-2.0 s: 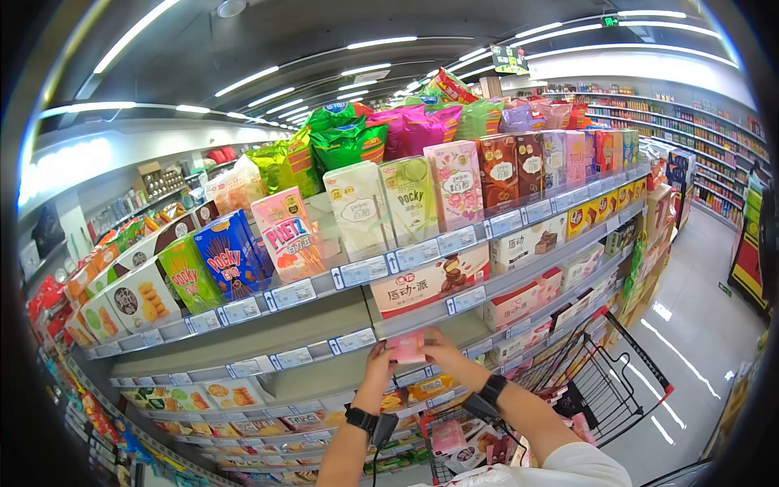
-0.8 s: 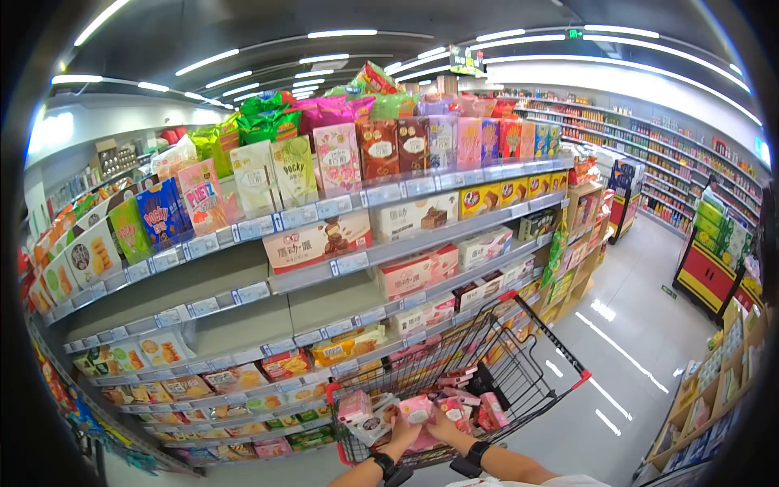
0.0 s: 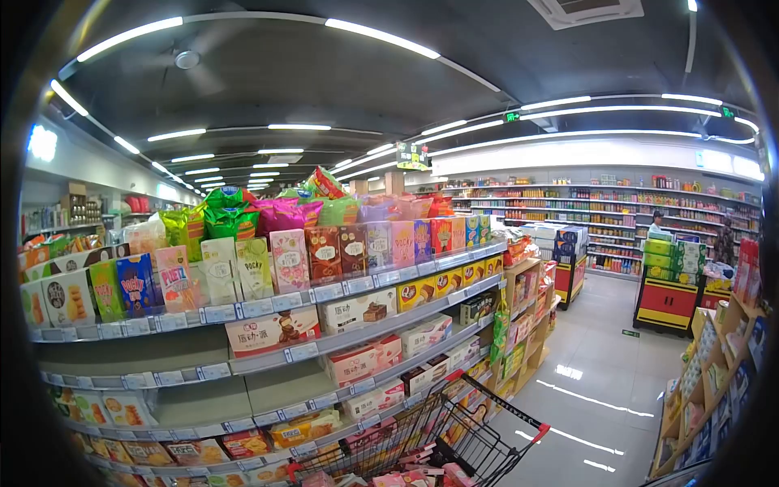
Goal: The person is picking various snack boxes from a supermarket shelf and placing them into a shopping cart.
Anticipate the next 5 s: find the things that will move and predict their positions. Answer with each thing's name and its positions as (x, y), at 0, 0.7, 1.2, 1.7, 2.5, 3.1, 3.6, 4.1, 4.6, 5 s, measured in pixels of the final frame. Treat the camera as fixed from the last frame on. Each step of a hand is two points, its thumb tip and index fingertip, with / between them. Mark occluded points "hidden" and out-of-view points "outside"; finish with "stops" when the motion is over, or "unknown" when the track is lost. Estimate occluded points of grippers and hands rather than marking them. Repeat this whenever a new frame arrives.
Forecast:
left hand: (397, 481)/(378, 468) outside outside outside outside outside outside outside outside outside
right hand: (389, 484)/(395, 468) outside/(406, 482) outside/(402, 480) outside/(398, 483) outside/(399, 483) outside/(400, 483) (431, 484)/(433, 472) outside/(427, 473) outside/(421, 476) outside/(422, 485)

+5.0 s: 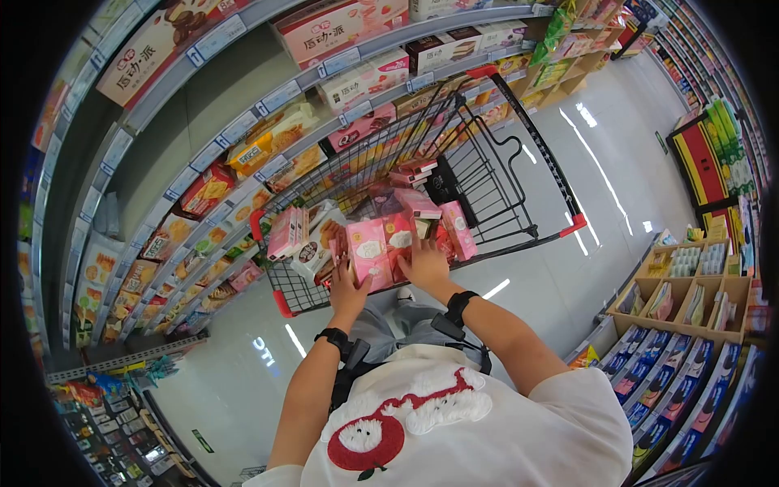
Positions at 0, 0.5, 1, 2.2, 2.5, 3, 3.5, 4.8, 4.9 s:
pink snack box with white label: (369, 253) (365, 263) (296, 286) stops
red snack box with white label: (400, 241) (394, 249) (394, 248) (399, 255) (399, 255) (372, 247) (333, 236) (313, 221) (317, 214)
pink biscuit box: (458, 230) (458, 230) (458, 230) (450, 200) (445, 203) (397, 188) (371, 182) (348, 265) (348, 265)
left hand: (370, 278)/(344, 260) (351, 283)/(336, 269) (317, 288)/(313, 290) (414, 231)/(395, 218) (408, 232)/(389, 221) (375, 224)/(369, 216) (321, 211)/(316, 215) (303, 242)/(305, 240) (309, 236)/(313, 234)
right hand: (403, 258)/(419, 233) (398, 265)/(411, 240) (396, 258)/(409, 236) (436, 228)/(461, 223) (434, 216)/(447, 223) (384, 221)/(409, 197) (381, 205)/(379, 202) (356, 224)/(356, 215) (356, 204)/(354, 203)

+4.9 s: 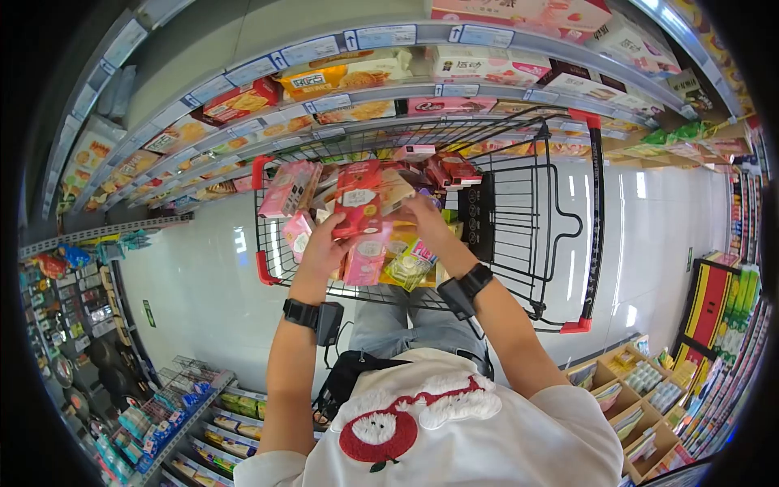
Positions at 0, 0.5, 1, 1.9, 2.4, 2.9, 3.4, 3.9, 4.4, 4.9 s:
red snack box with white label: (358, 198) (363, 186) (364, 159) stops
pink biscuit box: (365, 259) (365, 259) (361, 257) (369, 170) stops
green Pretz box bundle: (411, 263) (411, 263) (411, 263) (411, 263) (425, 252) (412, 248) (400, 229) (278, 197) (276, 188) (276, 188)
cream snack box: (394, 191) hidden hidden (338, 230) stops
left hand: (338, 216)/(343, 212) (345, 176)/(349, 181) (355, 248)/(346, 213) (352, 180)/(363, 155) (400, 259)/(389, 224) (401, 267)/(382, 235) (383, 261)/(371, 233) (265, 200)/(268, 195) (248, 209)/(243, 212) (308, 237)/(310, 234)
right hand: (405, 201)/(402, 194) (377, 187)/(382, 166) (372, 244)/(359, 212) (363, 179)/(369, 150) (426, 240)/(441, 206) (406, 251)/(414, 218) (388, 242)/(396, 229) (265, 203)/(266, 194) (296, 202)/(299, 204) (335, 248)/(356, 235)

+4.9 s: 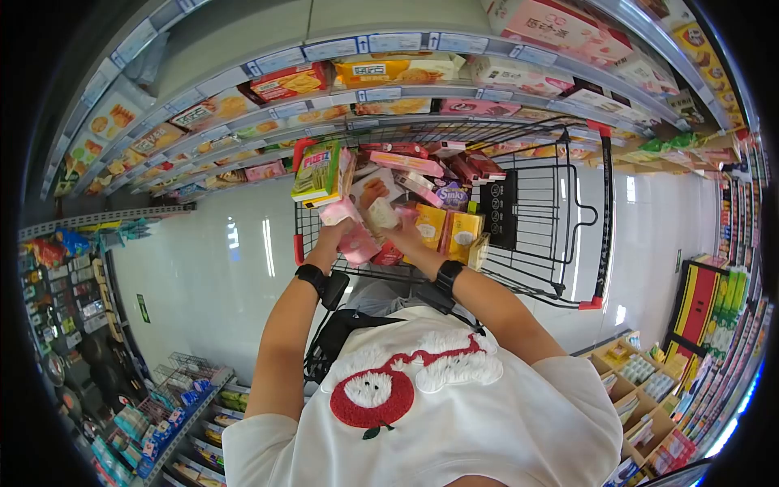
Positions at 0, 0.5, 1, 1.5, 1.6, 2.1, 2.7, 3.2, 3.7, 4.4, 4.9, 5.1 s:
pink snack box with white label: (346, 226) (360, 221) (408, 224) (472, 226) (476, 229) (487, 187) (503, 155) stops
yellow snack box with white label: (461, 234) (461, 234) (461, 234) (461, 234) (461, 234) (461, 234) (461, 234) (463, 231) (457, 232) (501, 195) (399, 209) (374, 228)
cream snack box: (382, 215) (382, 216) (430, 225) (470, 209) (475, 207) (506, 195) (501, 168) stops
left hand: (349, 221)/(348, 220) (365, 227)/(353, 221) (408, 234)/(398, 225) (474, 238)/(465, 231) (478, 239)/(471, 230) (493, 194)/(488, 185) (496, 152)/(496, 159) (451, 238)/(443, 242) (470, 243)/(456, 233) (488, 223)/(485, 187) (389, 231)/(374, 198) (367, 242)/(354, 209)
right hand: (380, 232)/(397, 220) (369, 232)/(379, 226) (425, 241)/(430, 237) (484, 246)/(480, 250) (490, 248)/(484, 252) (506, 203)/(498, 208) (523, 166)/(516, 164) (474, 234)/(479, 229) (458, 239)/(461, 234) (504, 203)/(504, 196) (407, 207)/(413, 202) (385, 223)/(387, 224)

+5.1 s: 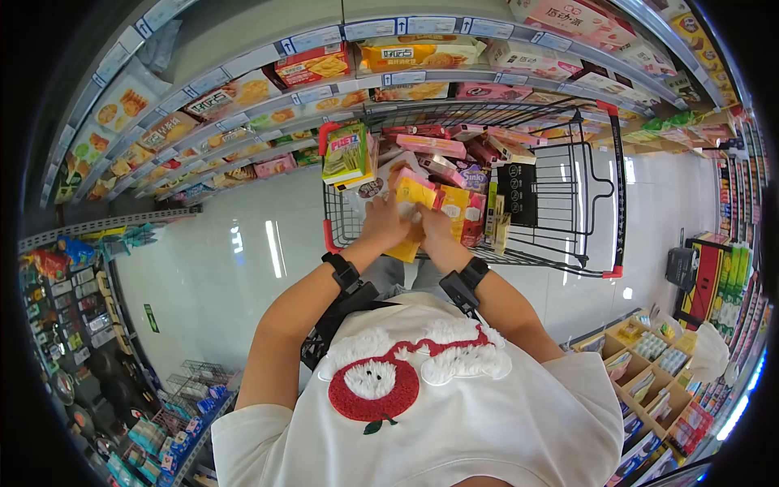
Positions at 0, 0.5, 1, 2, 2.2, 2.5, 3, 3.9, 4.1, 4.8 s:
yellow snack box with white label: (411, 207) (380, 199) (367, 207) (376, 202) (376, 202) (376, 202) hidden hidden hidden hidden
red and pink snack box: (426, 214) (426, 214) (426, 214) (433, 206) (448, 202) (425, 201) (381, 208) (368, 209) stops
left hand: (405, 221)/(390, 189) (376, 223)/(361, 186) (396, 241)/(398, 207) (439, 227)/(417, 212) (446, 222)/(427, 214) (414, 210)/(404, 185) (365, 216)/(358, 197) (445, 218)/(441, 211) (441, 216)/(434, 210) (460, 211)/(450, 204)
right hand: (419, 202)/(420, 204) (387, 197)/(389, 200) (388, 212)/(393, 210) (436, 222)/(434, 224) (453, 225)/(445, 216) (418, 228)/(411, 219) (368, 231)/(365, 224) (460, 210)/(463, 207) (457, 214)/(458, 212) (457, 213)/(460, 217)

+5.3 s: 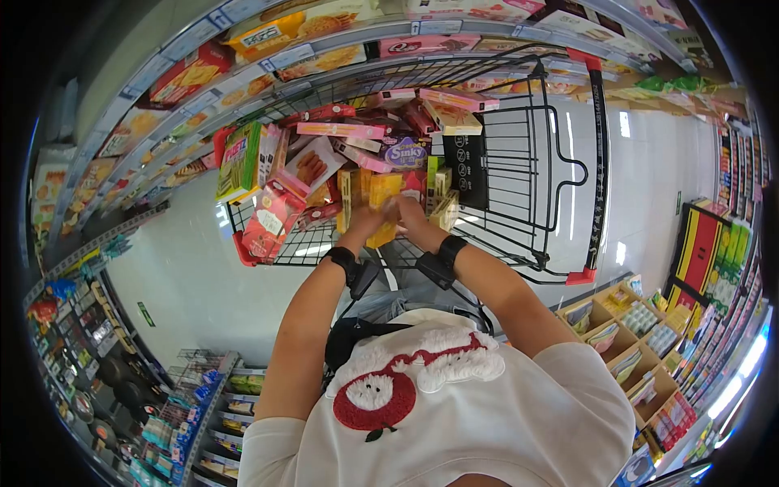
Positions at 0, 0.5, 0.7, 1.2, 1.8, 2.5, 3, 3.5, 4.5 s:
pair of yellow snack boxes: (381, 203) (421, 198) (461, 228) (455, 380) (461, 415) (468, 395) (313, 264) (280, 179) (269, 154)
left hand: (389, 208)/(382, 204) (403, 249)/(404, 217) (425, 288)/(439, 266) (418, 402)/(435, 405) (433, 436)/(437, 434) (446, 431)/(444, 422) (291, 295)/(276, 262) (248, 176)/(266, 159) (402, 212)/(403, 210)
right hand: (397, 196)/(391, 201) (420, 194)/(399, 192) (454, 225)/(438, 213) unknown

